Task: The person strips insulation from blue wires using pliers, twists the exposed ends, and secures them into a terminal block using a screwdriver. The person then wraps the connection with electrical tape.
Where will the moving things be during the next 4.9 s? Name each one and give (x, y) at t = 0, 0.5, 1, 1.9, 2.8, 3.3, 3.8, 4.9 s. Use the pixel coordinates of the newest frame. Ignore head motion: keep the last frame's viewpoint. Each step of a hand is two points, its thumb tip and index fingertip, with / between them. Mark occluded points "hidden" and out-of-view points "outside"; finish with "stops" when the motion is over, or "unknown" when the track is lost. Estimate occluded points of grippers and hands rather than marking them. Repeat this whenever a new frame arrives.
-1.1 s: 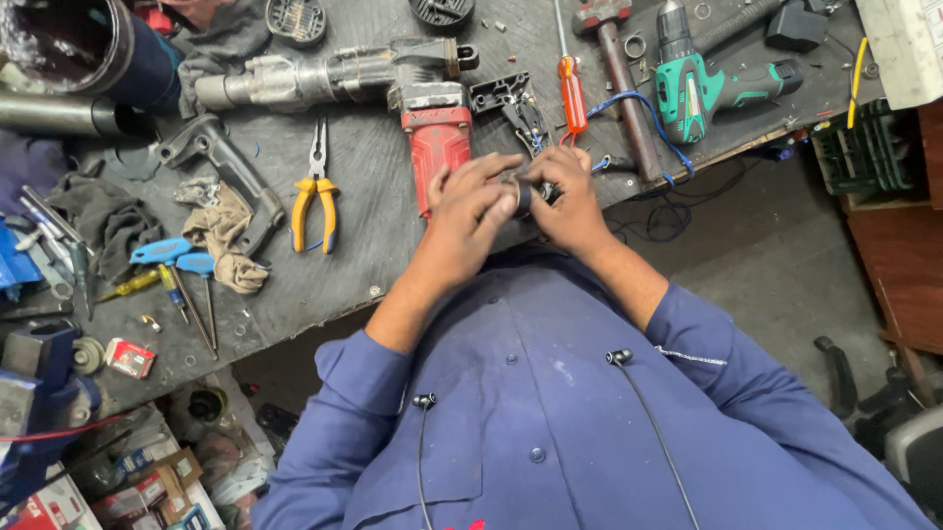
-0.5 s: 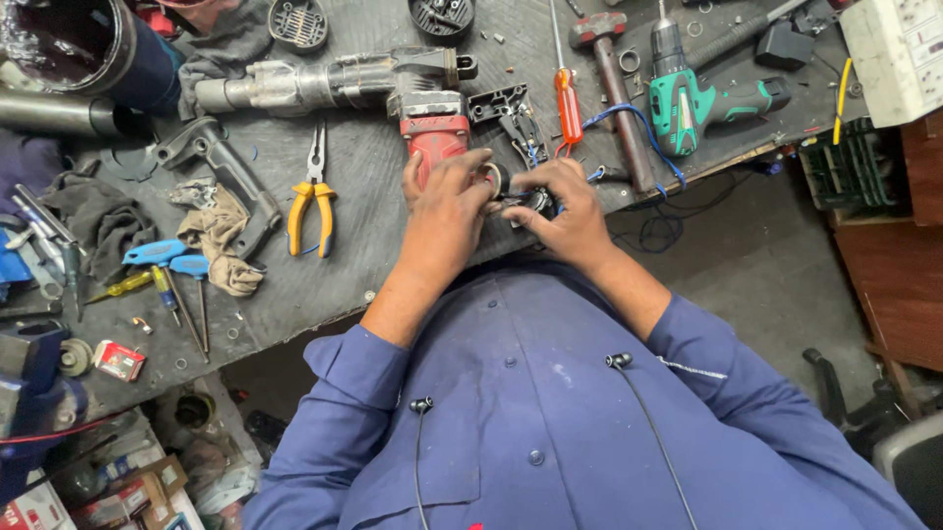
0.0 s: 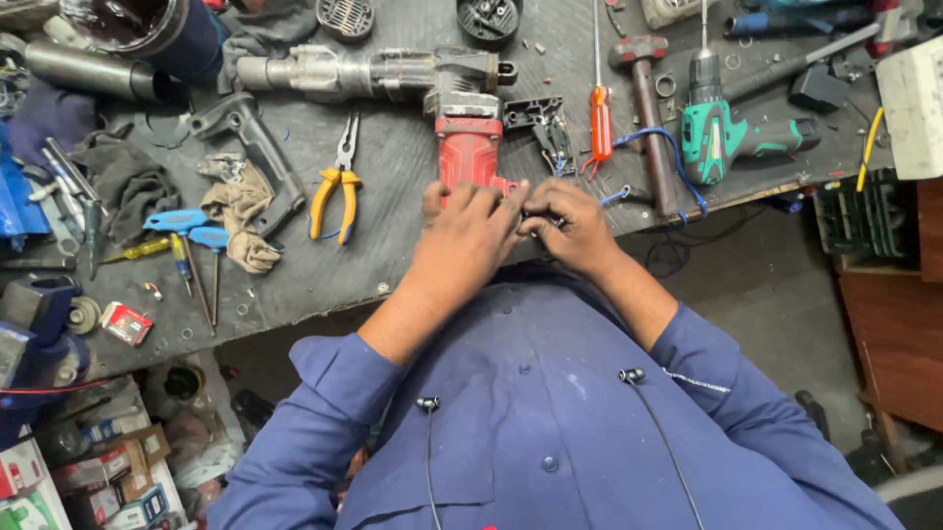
black electrical tape roll: (510, 205) (505, 225) (501, 245) hidden hidden (386, 250) stops
blue wire: (614, 197) (614, 197) (614, 197) (614, 197) (585, 225) (579, 230) (560, 245) (557, 238)
black switch housing with terminals: (551, 144) (551, 144) (551, 144) (549, 144) (549, 159) (535, 152) (526, 171) (528, 160)
left hand: (517, 234)/(521, 184) (526, 235)/(510, 227) (517, 247)/(505, 246) (399, 188)/(377, 179) (457, 247)/(480, 199) (546, 228)/(535, 197) (531, 251)/(498, 214) (531, 245)/(522, 228)
right hand: (505, 214)/(516, 200) (487, 216)/(494, 201) (494, 216)/(502, 216) (513, 175)/(498, 161) (556, 179)/(582, 162) (555, 211)/(550, 204) (563, 240)/(558, 220) (548, 251)/(545, 215)

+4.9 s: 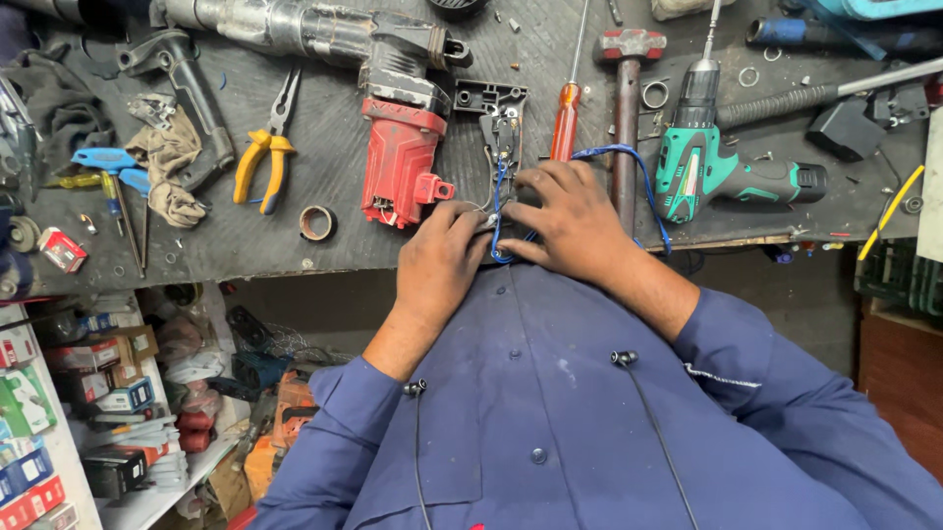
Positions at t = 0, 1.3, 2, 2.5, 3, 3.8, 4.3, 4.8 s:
orange-handled screwdriver: (567, 103) (567, 103) (567, 103) (567, 103) (722, 131) (514, 205) (534, 290) (563, 263)
blue wire: (500, 243) (504, 254) (503, 254) (520, 254) (521, 253) (512, 255) stops
black switch housing with terminals: (502, 144) (494, 142) (503, 139) (511, 142) (506, 142) (496, 107) (502, 131) (502, 136)
left hand: (488, 238)/(480, 218) (480, 225)/(473, 215) (485, 228)/(480, 216) (496, 228)/(493, 212) (488, 218)/(492, 186) (486, 218)/(495, 203) (501, 238)/(505, 214) (502, 222)/(498, 209)
right hand: (505, 248)/(509, 209) (498, 242)/(500, 209) (496, 225)/(499, 210) (567, 181)/(547, 164) (687, 172)/(661, 114) (534, 229)/(484, 197) (533, 267)/(517, 288) (491, 286)/(514, 254)

